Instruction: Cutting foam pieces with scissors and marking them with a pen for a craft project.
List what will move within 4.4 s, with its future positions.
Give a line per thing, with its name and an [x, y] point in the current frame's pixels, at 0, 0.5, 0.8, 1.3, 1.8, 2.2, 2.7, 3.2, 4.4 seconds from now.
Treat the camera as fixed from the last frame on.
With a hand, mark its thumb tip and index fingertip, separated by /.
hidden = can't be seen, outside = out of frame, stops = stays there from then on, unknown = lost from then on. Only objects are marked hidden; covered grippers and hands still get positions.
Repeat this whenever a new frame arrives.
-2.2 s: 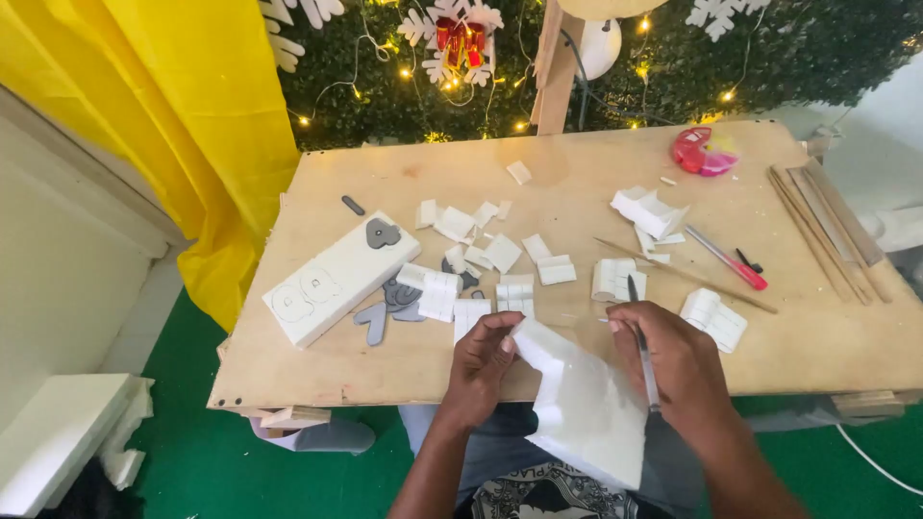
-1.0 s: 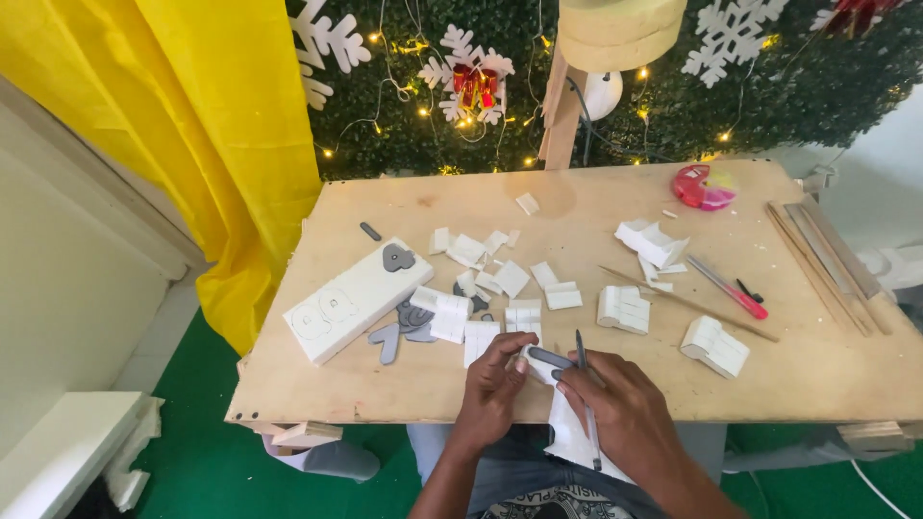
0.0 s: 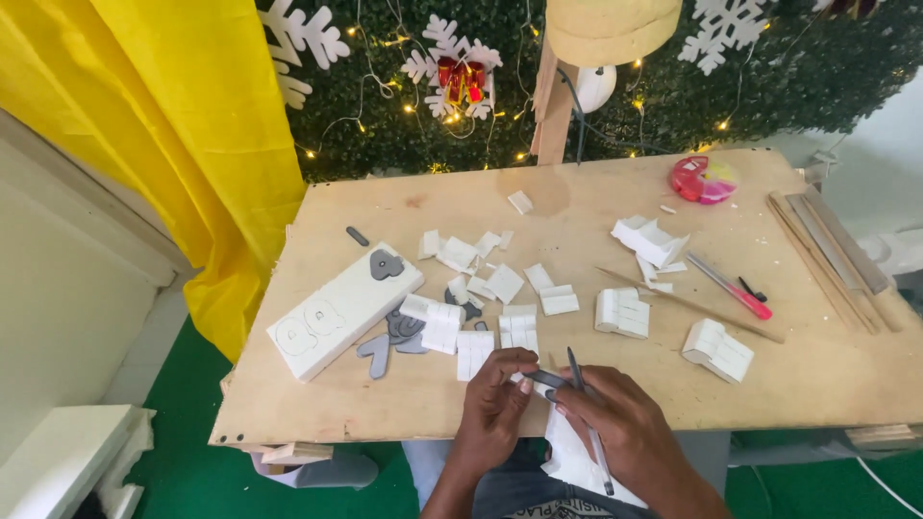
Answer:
clear pen with black tip: [590, 422] [607, 417] [602, 412] [610, 408] [619, 437] [615, 454] [614, 453] [612, 459] [618, 462]
gray J-shaped letter template: [548, 381] [556, 385] [557, 385] [555, 383] [557, 385] [555, 390] [552, 389] [553, 392] [558, 401]
left hand: [532, 383]/[538, 371] [532, 384]/[536, 375] [533, 386]/[537, 376] [531, 385]/[538, 374] [532, 388]/[539, 376] [520, 382]/[539, 378] [511, 378]/[532, 364] [522, 392]/[531, 366] [521, 390]/[533, 373]
right hand: [564, 416]/[559, 397] [574, 413]/[574, 385] [569, 409]/[572, 381] [576, 399]/[580, 385] [593, 430]/[581, 408] [586, 443]/[574, 422] [584, 441]/[575, 425] [583, 447]/[576, 431] [584, 446]/[582, 432]

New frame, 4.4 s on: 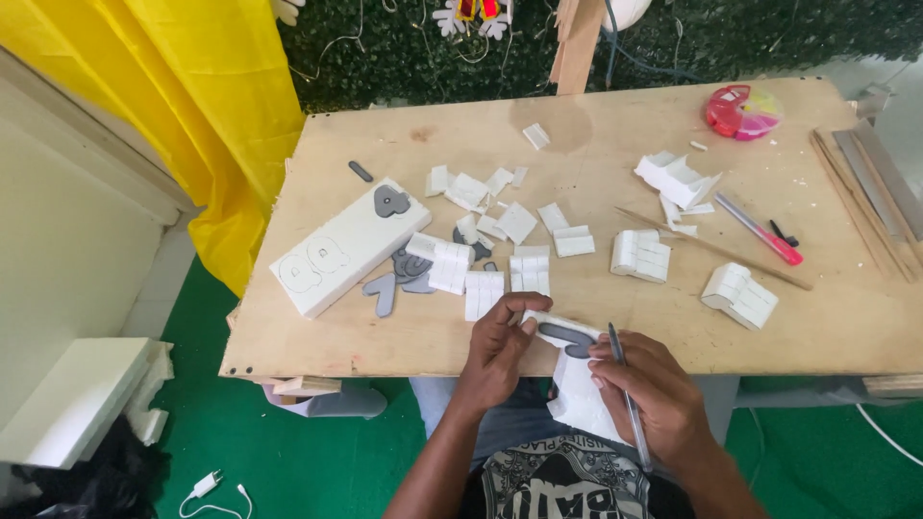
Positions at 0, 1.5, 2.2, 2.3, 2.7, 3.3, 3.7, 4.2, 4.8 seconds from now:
clear pen with black tip: [629, 398] [612, 400] [619, 398] [621, 391] [609, 382] [602, 373] [602, 363] [604, 374] [603, 374]
gray J-shaped letter template: [570, 337] [560, 331] [560, 335] [562, 337] [562, 339] [557, 334] stops
left hand: [532, 326]/[545, 309] [528, 323]/[548, 306] [529, 325]/[545, 314] [531, 324]/[547, 316] [535, 326]/[546, 318] [529, 323]/[545, 316] [528, 322]/[544, 311] [511, 322]/[525, 296] [520, 320]/[534, 313]
right hand: [595, 382]/[594, 368] [588, 391]/[574, 373] [588, 385]/[580, 368] [586, 380]/[586, 359] [582, 368]/[580, 355] [580, 360]/[568, 341] [579, 354]/[567, 335] [579, 360]/[570, 341] [579, 363]/[566, 342]

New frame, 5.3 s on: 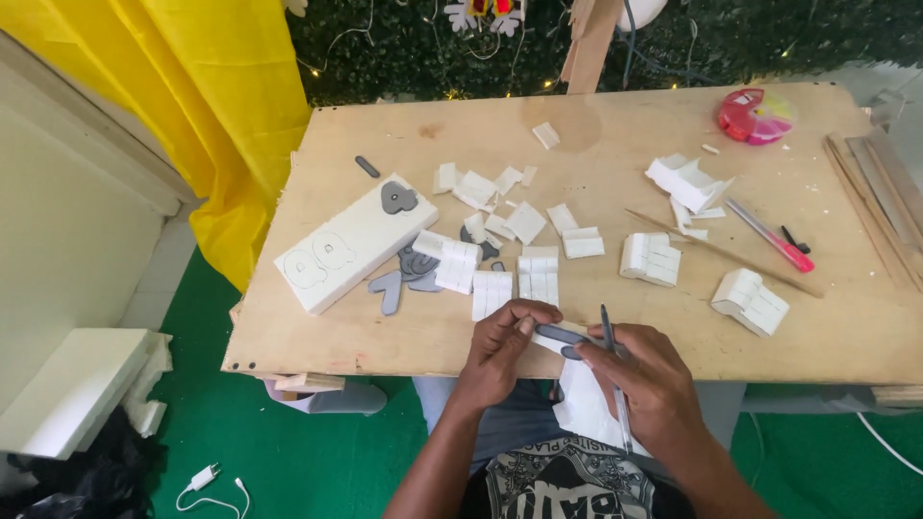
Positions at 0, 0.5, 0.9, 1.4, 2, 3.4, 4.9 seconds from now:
notched white foam block: [584, 392] [586, 392] [610, 376] [621, 365] [625, 343] [623, 350] [611, 353]
clear pen with black tip: [616, 379] [620, 380] [681, 367] [673, 342] [653, 307] [642, 319] [639, 328]
gray J-shaped letter template: [564, 337] [569, 342] [564, 345] [582, 346] [583, 334] [581, 355] [579, 359]
left hand: [532, 322]/[550, 323] [549, 337]/[550, 325] [540, 342]/[532, 332] [554, 345]/[546, 339] [554, 339]/[551, 334] [582, 369]/[559, 353] [575, 379]/[552, 362]
right hand: [588, 369]/[579, 348] [590, 365]/[588, 344] [634, 357]/[652, 316] [608, 352]/[652, 296] [604, 328]/[621, 289] [604, 349]/[608, 301] [595, 360]/[611, 312]

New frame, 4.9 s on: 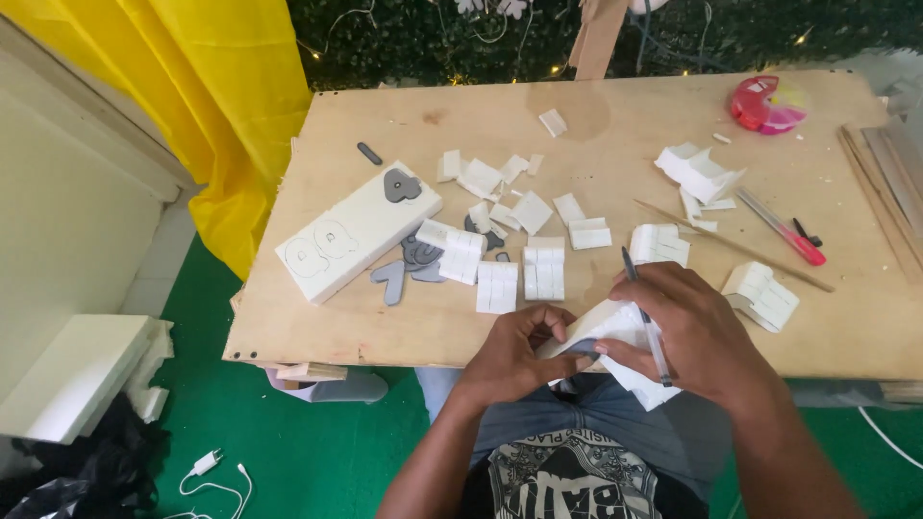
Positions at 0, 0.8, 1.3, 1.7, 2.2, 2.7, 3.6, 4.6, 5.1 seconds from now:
notched white foam block: [617, 342] [621, 341] [621, 338] [624, 336] [623, 334] [623, 335] [632, 333] stops
clear pen with black tip: [646, 317] [647, 305] [641, 305] [643, 305] [640, 307] [644, 312] [666, 348] [667, 343] [668, 334]
right hand: [600, 349]/[618, 300] [603, 338]/[613, 282] [600, 334]/[606, 284] [600, 334]/[607, 284] [603, 339]/[605, 288] [608, 340]/[606, 290] [626, 351]/[626, 334] [630, 347]/[626, 331] [632, 342]/[628, 330]

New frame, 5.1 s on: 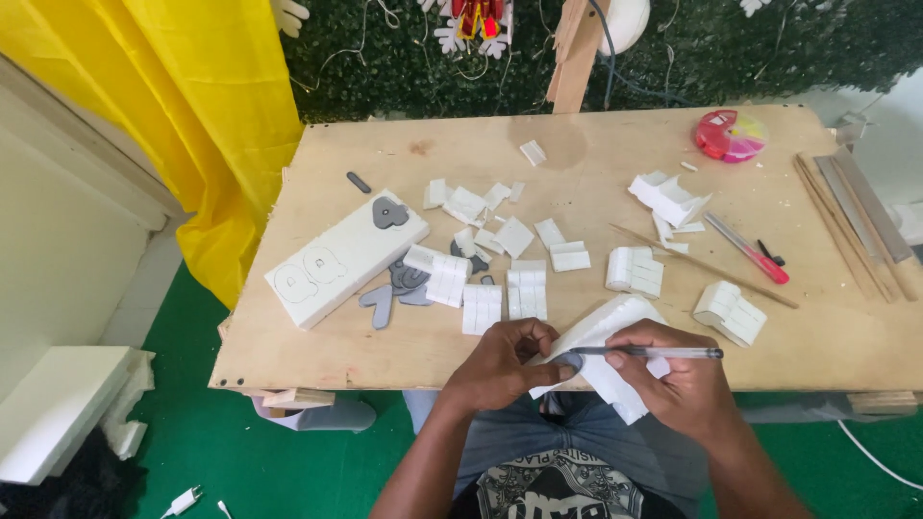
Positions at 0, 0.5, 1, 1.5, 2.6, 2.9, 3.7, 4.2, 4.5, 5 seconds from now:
notched white foam block: [610, 346] [610, 348] [610, 347] [611, 347] [613, 349] [623, 328] [583, 263] [604, 273] [613, 275] [616, 272]
clear pen with black tip: [646, 352] [642, 354] [645, 358] [652, 366] [651, 384] [704, 358] [650, 349] [635, 347] [649, 349] [657, 338]
gray J-shaped letter template: [568, 362] [570, 363] [569, 362] [570, 361] [571, 363] [568, 354] [552, 322] [570, 333] [575, 337] [581, 335]
left hand: [566, 377]/[540, 366] [567, 378]/[540, 368] [566, 377]/[542, 367] [567, 378]/[544, 366] [566, 377]/[541, 365] [567, 367]/[541, 361] [558, 334]/[538, 335] [576, 346]/[552, 351] [582, 350]/[557, 353] [588, 351]/[564, 351]
right hand: [613, 360]/[609, 348] [608, 364]/[606, 350] [612, 365]/[611, 351] [618, 372]/[617, 356] [618, 384]/[614, 353] [655, 357]/[688, 320] [607, 348]/[636, 296] [589, 350]/[603, 313] [597, 344]/[608, 331] [596, 339]/[607, 316]

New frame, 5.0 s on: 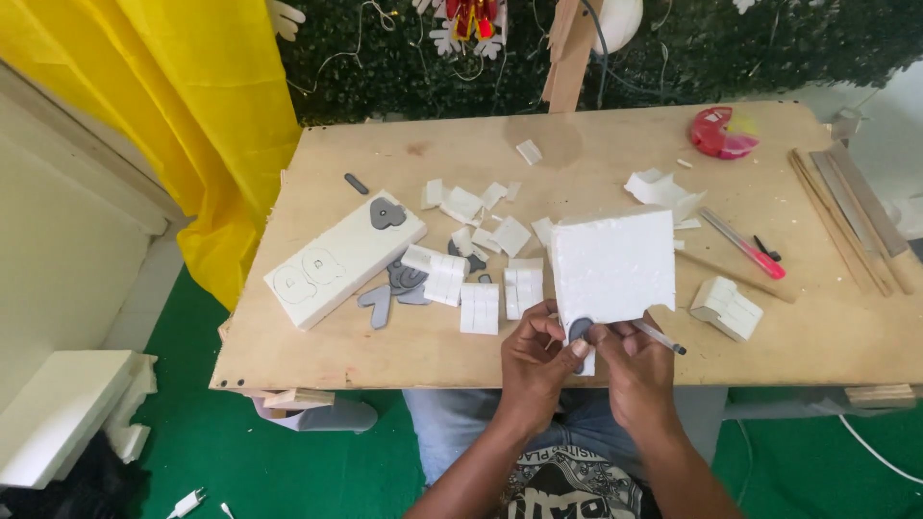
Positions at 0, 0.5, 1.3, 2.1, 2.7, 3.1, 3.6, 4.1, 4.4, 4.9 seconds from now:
notched white foam block: [614, 270] [621, 269] [620, 269] [606, 267] [566, 270] [497, 274] [539, 279] [600, 353] [614, 353] [619, 300]
clear pen with black tip: [656, 334] [660, 339] [659, 336] [649, 331] [644, 358] [680, 326] [668, 323] [701, 346] [680, 335] [687, 319]
gray J-shaped letter template: [580, 333] [581, 335] [582, 335] [581, 338] [587, 348] [624, 327] [610, 292] [610, 292] hidden hidden
left hand: [587, 349]/[563, 349] [576, 345]/[568, 343] [575, 335]/[565, 336] [571, 344]/[554, 313] [574, 340]/[552, 296] [531, 323]/[512, 297] [552, 340]/[535, 296] [575, 368]/[556, 310] [555, 335]/[577, 301] [403, 217]/[397, 182]
right hand: [596, 337]/[605, 314] [602, 334]/[610, 311] [597, 332]/[618, 306] [598, 335]/[610, 308] [592, 340]/[607, 312] [638, 321]/[654, 302] [637, 321]/[646, 297] [692, 334]/[652, 300] [680, 361]/[652, 310] [650, 340]/[673, 292]

